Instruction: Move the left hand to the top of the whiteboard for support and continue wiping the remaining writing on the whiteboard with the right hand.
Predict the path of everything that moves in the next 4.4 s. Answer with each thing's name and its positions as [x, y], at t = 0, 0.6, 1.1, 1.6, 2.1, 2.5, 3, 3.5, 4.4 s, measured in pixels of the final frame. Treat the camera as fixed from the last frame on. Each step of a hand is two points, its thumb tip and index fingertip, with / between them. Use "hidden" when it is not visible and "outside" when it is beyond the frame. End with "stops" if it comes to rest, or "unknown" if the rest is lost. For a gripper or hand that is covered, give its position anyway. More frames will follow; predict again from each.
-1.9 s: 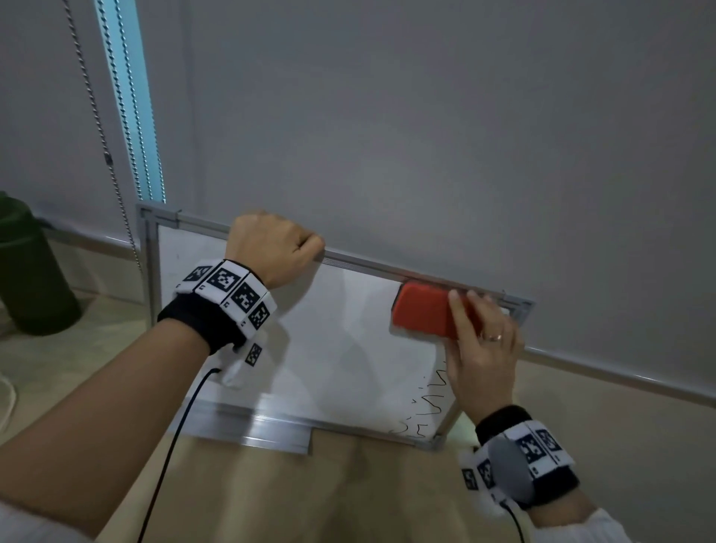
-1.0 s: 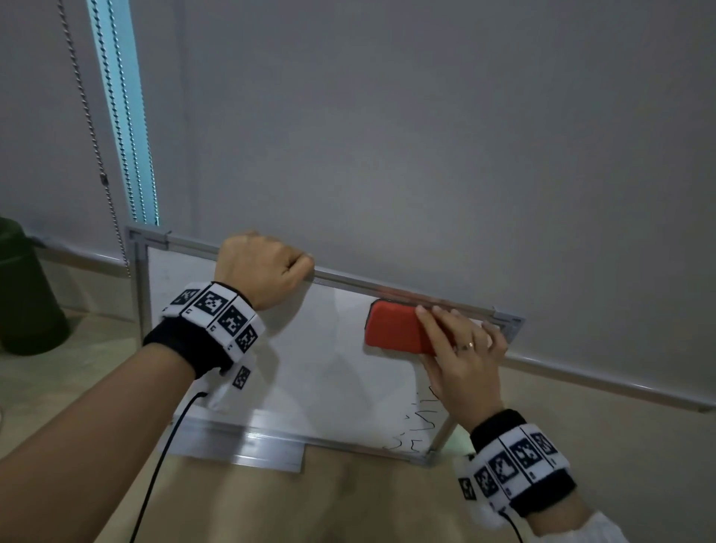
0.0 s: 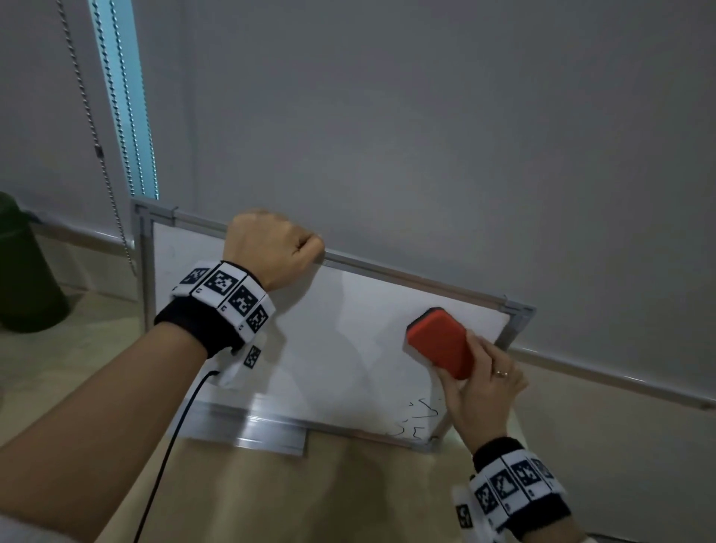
red whiteboard eraser: [443, 343] [403, 406] [399, 416] [358, 418] [373, 420] [327, 423] [416, 439] [414, 426] [342, 412]
left hand: [320, 237]/[295, 255] [318, 234]/[291, 253] [318, 232]/[295, 245] [317, 231]/[289, 249] [315, 232]/[296, 244] [316, 234]/[295, 250] [316, 237]/[292, 252] [316, 232]/[292, 250] [324, 233]/[307, 244]
right hand: [442, 363]/[472, 333] [407, 428]/[424, 395] [404, 443]/[415, 405] [384, 431]/[373, 409] [386, 435]/[381, 413] [337, 463]/[340, 411] [419, 425]/[402, 441] [410, 416]/[410, 418] [359, 393]/[339, 400]

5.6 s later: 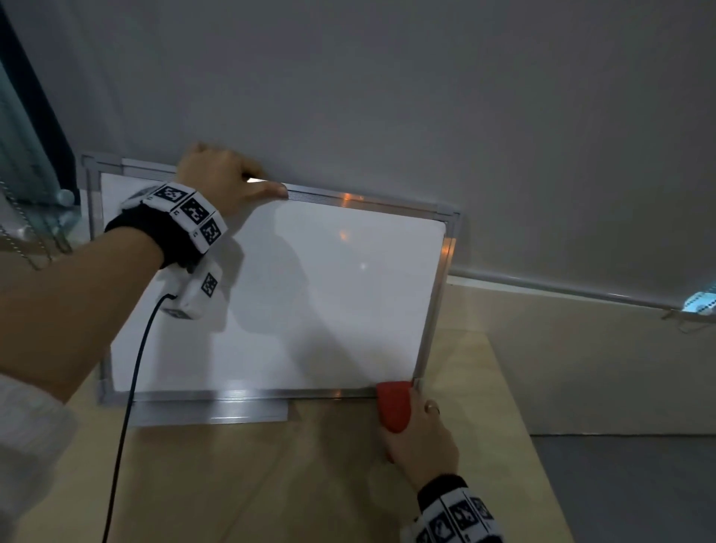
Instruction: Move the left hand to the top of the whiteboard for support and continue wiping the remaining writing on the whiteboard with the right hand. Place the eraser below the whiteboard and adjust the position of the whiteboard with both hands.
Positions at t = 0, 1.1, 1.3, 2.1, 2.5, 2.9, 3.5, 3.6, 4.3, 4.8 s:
red whiteboard eraser: [395, 409] [408, 400] [391, 399] [404, 398] [364, 403] [299, 402] [207, 411] stops
small metal-framed whiteboard: [268, 290] [270, 284] [269, 284] [273, 286] [269, 287] [276, 295] [288, 302] [288, 303] [300, 306] [294, 296]
left hand: [294, 186]/[266, 186] [291, 180]/[261, 183] [291, 181]/[262, 182] [291, 181]/[261, 186] [291, 183]/[260, 184] [289, 185]/[260, 189] [284, 187]/[260, 192] [282, 187]/[259, 191] [136, 186]/[130, 146] [77, 305]/[91, 290]
right hand: [379, 419]/[411, 381] [389, 409]/[424, 390] [367, 413]/[400, 396] [387, 406]/[419, 389] [346, 417]/[374, 391] [303, 435]/[308, 382] [208, 441]/[220, 426] [211, 444]/[225, 424] [455, 309]/[436, 309] [441, 298]/[431, 299]

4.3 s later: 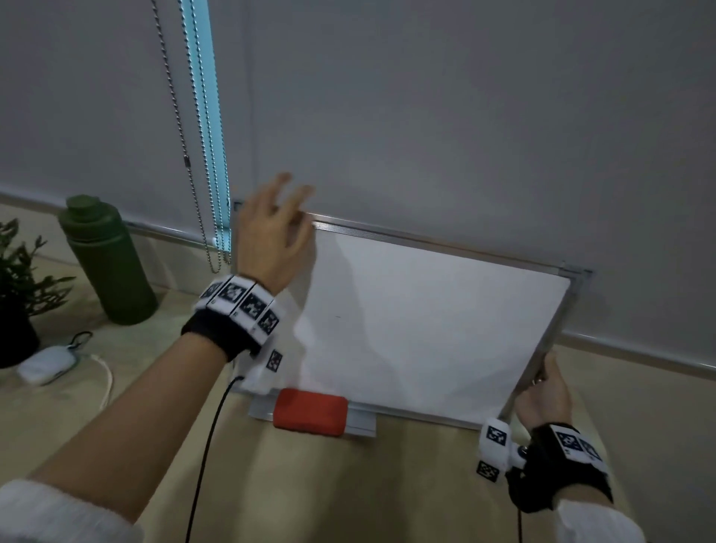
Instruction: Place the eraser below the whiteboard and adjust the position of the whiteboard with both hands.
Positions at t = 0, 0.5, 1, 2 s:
small metal-framed whiteboard: [396, 326] [394, 316] [399, 282] [404, 273]
left hand: [308, 216]/[307, 189] [236, 300]/[242, 291] [256, 273]/[260, 262] [269, 264]/[257, 256]
right hand: [549, 349]/[530, 345] [533, 337]/[524, 336] [534, 300]/[530, 296] [523, 321]/[513, 329]

